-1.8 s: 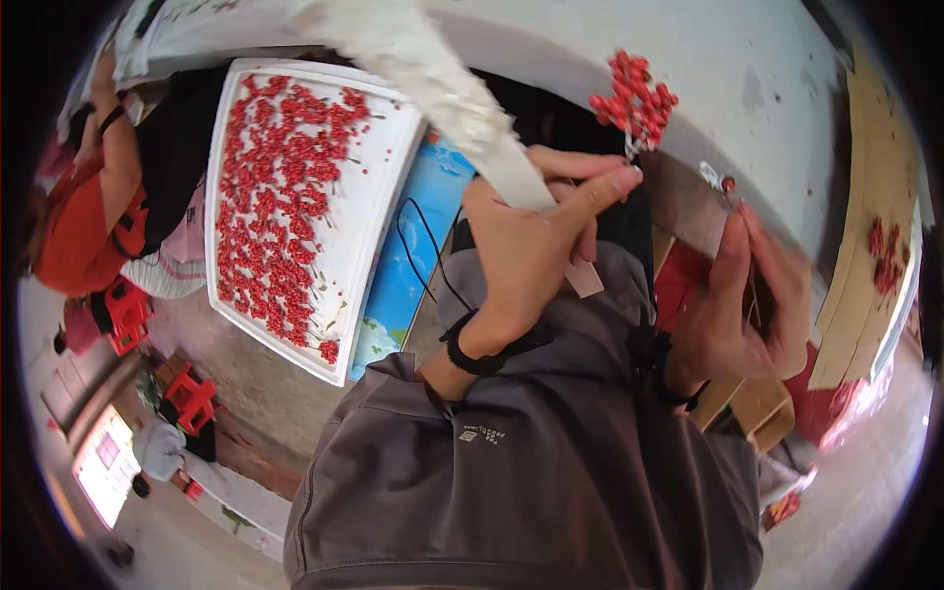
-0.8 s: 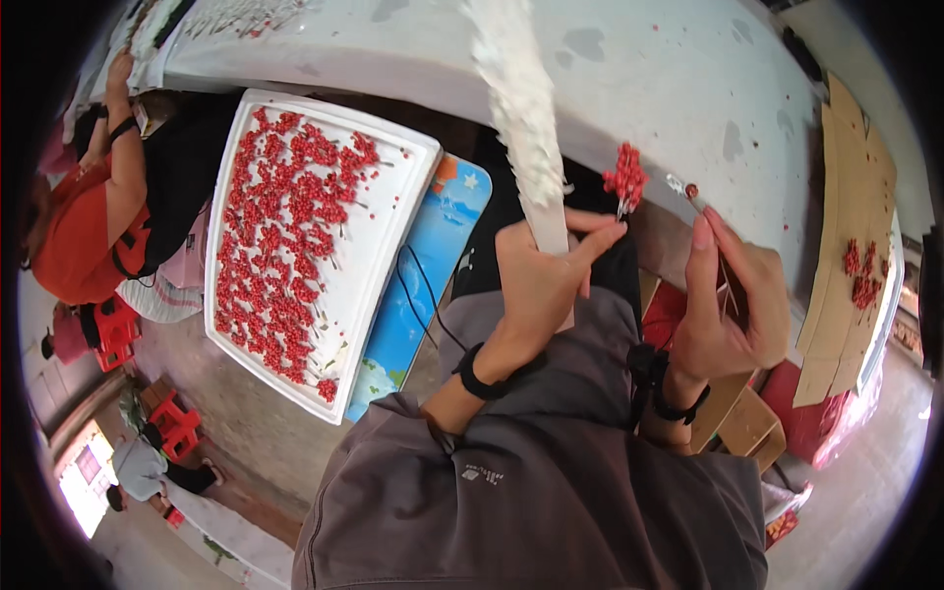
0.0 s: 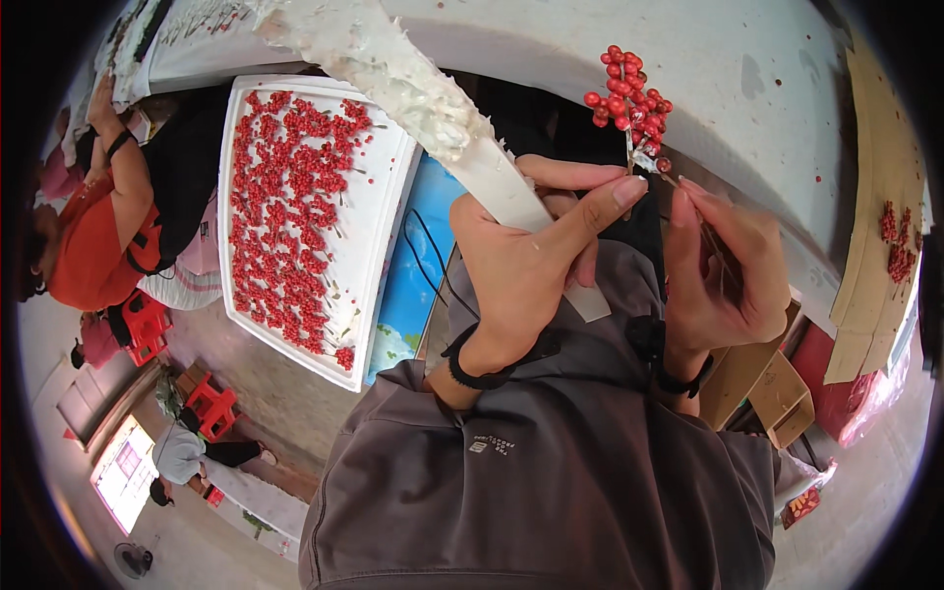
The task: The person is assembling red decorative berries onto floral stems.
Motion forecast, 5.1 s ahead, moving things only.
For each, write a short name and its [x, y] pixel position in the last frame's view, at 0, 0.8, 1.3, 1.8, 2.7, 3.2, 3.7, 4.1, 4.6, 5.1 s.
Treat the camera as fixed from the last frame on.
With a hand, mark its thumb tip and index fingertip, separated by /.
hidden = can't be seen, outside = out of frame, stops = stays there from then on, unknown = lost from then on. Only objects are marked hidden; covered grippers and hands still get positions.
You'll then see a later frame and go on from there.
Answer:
glue-coated white paddle: [450, 130] [437, 138] [441, 137] [451, 135] [451, 139] [455, 136] [459, 140] [466, 132] [456, 117] [501, 62]
red berry sprig: [628, 103] [595, 92] [620, 102] [648, 106] [620, 107] [629, 104] [644, 112] [642, 115] [630, 98] [688, 98]
thin glue applicator twig: [684, 192] [661, 184] [703, 166] [667, 189] [652, 188] [680, 180] [680, 174] [678, 179] [756, 180] [842, 175]
left hand: [621, 189]/[605, 173] [610, 181]/[592, 166] [598, 177]/[590, 168] [602, 173]/[596, 161] [608, 177]/[594, 170] [611, 178]/[601, 171] [615, 192]/[604, 184] [615, 190]/[606, 183] [613, 177]/[602, 170] [661, 164]/[648, 151]
right hand: [669, 192]/[695, 183] [652, 179]/[673, 172] [686, 173]/[711, 162] [656, 194]/[677, 185] [646, 197]/[665, 178] [668, 198]/[694, 175] [669, 185]/[693, 162] [671, 185]/[691, 167] [745, 188]/[768, 179] [849, 188]/[844, 176]

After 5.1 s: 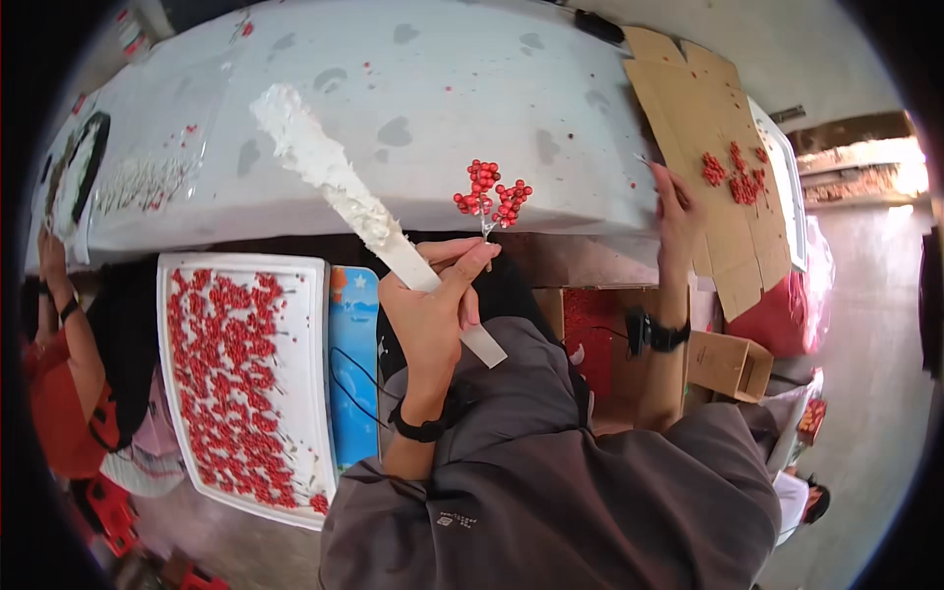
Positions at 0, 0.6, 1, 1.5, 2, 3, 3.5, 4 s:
glue-coated white paddle: [372, 221] [447, 180] [497, 182] [559, 214] [534, 267] [486, 260] [605, 272] [614, 268]
red berry sprig: [491, 196] [576, 174] [600, 183] [684, 242] [681, 249] [648, 304] [679, 320] [668, 332]
thin glue applicator twig: [652, 167] [617, 150] stops
left hand: [488, 247]/[479, 243] [558, 226]/[545, 223] [597, 236]/[584, 235] [628, 279]/[616, 265] [624, 321]/[620, 311] [592, 300]/[587, 295] [640, 328]/[636, 315] [632, 331]/[631, 320]
right hand: [661, 172]/[656, 166] [618, 158]/[630, 147] [611, 252]/[606, 238] [632, 295]/[625, 287] [640, 312]/[624, 289] [591, 324]/[583, 307] [596, 360]/[595, 364] [555, 338]/[569, 339]

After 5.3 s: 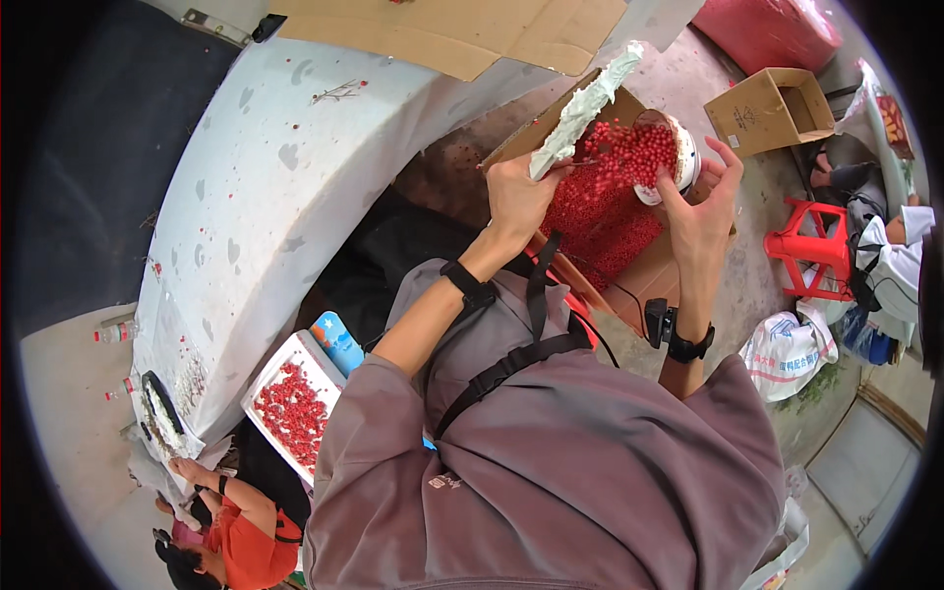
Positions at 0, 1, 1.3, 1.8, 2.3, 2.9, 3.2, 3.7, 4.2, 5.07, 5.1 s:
glue-coated white paddle: [568, 130] [515, 128] [433, 144] [428, 171] [444, 167] [462, 164] [471, 157] [468, 157] [452, 157] [480, 153] [481, 153]
red berry sprig: [608, 145] [605, 173] [572, 153] [553, 137] [539, 133] [566, 141] [571, 147] [581, 152] [568, 158] hidden hidden
small white bowl: [664, 156] [656, 174] [618, 208] [595, 216] [590, 214] [611, 138] [632, 131] [621, 197] [579, 229] [604, 136] [603, 137]
left hand: [568, 167]/[563, 154] [558, 180]/[554, 174] [520, 166]/[510, 167] [517, 168]/[507, 172] [513, 159]/[507, 162] [533, 164]/[525, 167] [545, 166]/[536, 169] [550, 169]/[538, 174] [537, 165]/[525, 171] [538, 170]/[535, 174] [539, 171]/[536, 174]
right hand: [661, 169]/[704, 138] [662, 185]/[687, 162] [621, 204]/[640, 188] [589, 229]/[596, 212] [598, 218]/[602, 200] [617, 149]/[646, 119] [628, 154]/[664, 120] [620, 194]/[632, 187] [572, 238]/[573, 220] [609, 147]/[643, 121] [606, 147]/[641, 119]

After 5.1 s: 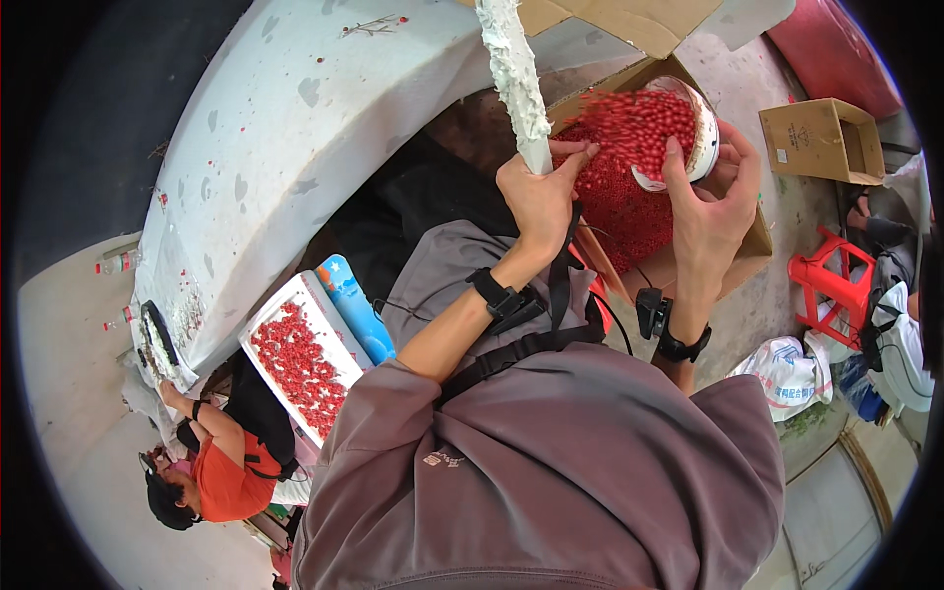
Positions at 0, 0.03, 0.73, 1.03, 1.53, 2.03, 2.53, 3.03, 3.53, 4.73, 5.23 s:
glue-coated white paddle: [527, 115] [527, 116] [526, 116] [512, 117] [482, 116] [326, 187] [271, 240] [273, 355] [339, 456] [409, 461] [410, 466]
red berry sprig: hidden hidden [634, 140] [635, 138] [649, 136] [538, 107] [403, 101] [285, 223] [312, 374] [396, 405] [397, 410]
small white bowl: [677, 136] [676, 136] [666, 181] [626, 189] [607, 208] [606, 202] [616, 206] hidden hidden hidden hidden
left hand: [588, 147]/[583, 150] [589, 148]/[584, 151] [604, 155]/[596, 153] [599, 156]/[593, 158] [593, 152]/[578, 155] [428, 151]/[414, 156] [322, 190]/[325, 202] [280, 304]/[282, 312] [323, 417]/[333, 419] [400, 433]/[408, 435] [404, 440]/[411, 442]
right hand: [675, 145]/[716, 126] [672, 144]/[715, 124] [662, 180]/[686, 171] [622, 189]/[640, 178] [599, 206]/[607, 194] [600, 199]/[604, 183] [624, 225]/[620, 197] [614, 191]/[613, 192] [537, 161]/[560, 159] [442, 212]/[463, 202] unknown

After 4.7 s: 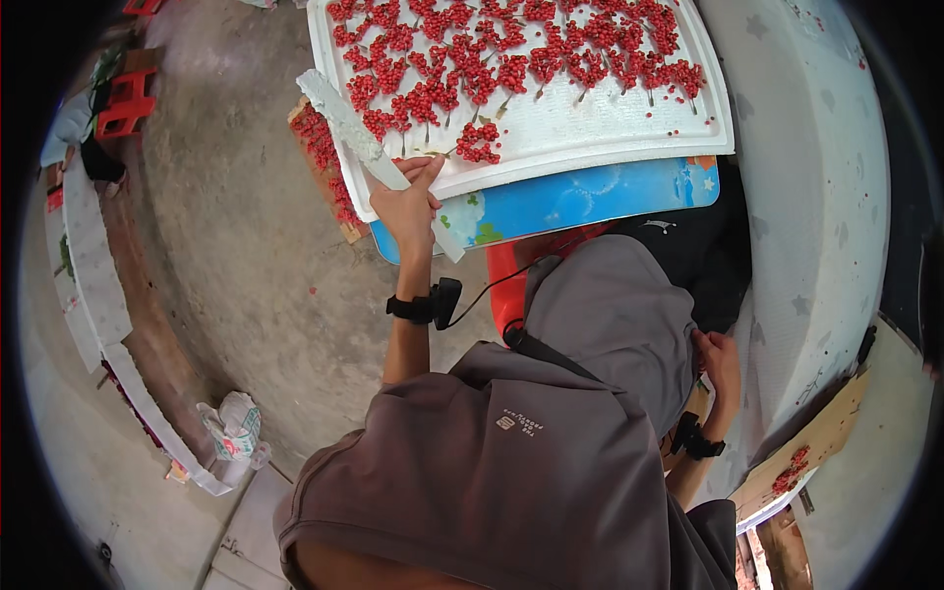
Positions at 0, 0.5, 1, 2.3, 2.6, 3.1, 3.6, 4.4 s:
glue-coated white paddle: [376, 159] [365, 161] [589, 105] [805, 312] [815, 291] [821, 268] [811, 303] [820, 292]
left hand: [442, 157]/[427, 162] [426, 160]/[414, 164] [646, 183]/[626, 201] [784, 350]/[770, 348] [786, 336]/[778, 333] [798, 313]/[783, 309] [786, 346]/[772, 341] [802, 354]/[793, 348]

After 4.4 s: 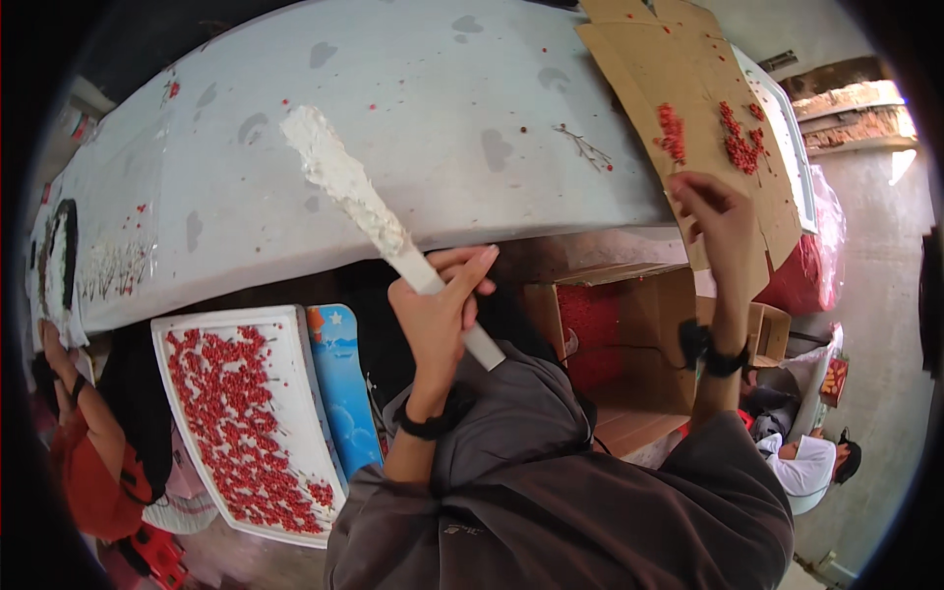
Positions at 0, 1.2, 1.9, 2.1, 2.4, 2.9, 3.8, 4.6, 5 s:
glue-coated white paddle: [388, 236] [336, 264] [389, 236] [410, 251] [374, 276] [341, 286] [327, 298] [331, 298] [334, 293]
thin glue applicator twig: [584, 147] [584, 147] [604, 151] [521, 174] [526, 126] [550, 170] [572, 233] [574, 214] [555, 209]
red berry sprig: [671, 136] [461, 185] [478, 195] [484, 226] [458, 234] [431, 231] [424, 235] [431, 238] [438, 234]
left hand: [484, 250]/[482, 258] [434, 258]/[446, 255] [462, 255]/[467, 253] [471, 279]/[475, 276] [450, 291]/[454, 287] [421, 288]/[423, 283] [408, 293]/[413, 286] [415, 298]/[416, 290] [422, 292]/[423, 285]
right hand: [678, 186]/[673, 181] [557, 192]/[553, 177] [607, 162]/[606, 149] [540, 193]/[538, 172] [534, 125]/[529, 130] [560, 163]/[565, 183] [583, 234]/[576, 256] [599, 223]/[587, 247] [566, 208]/[561, 241]

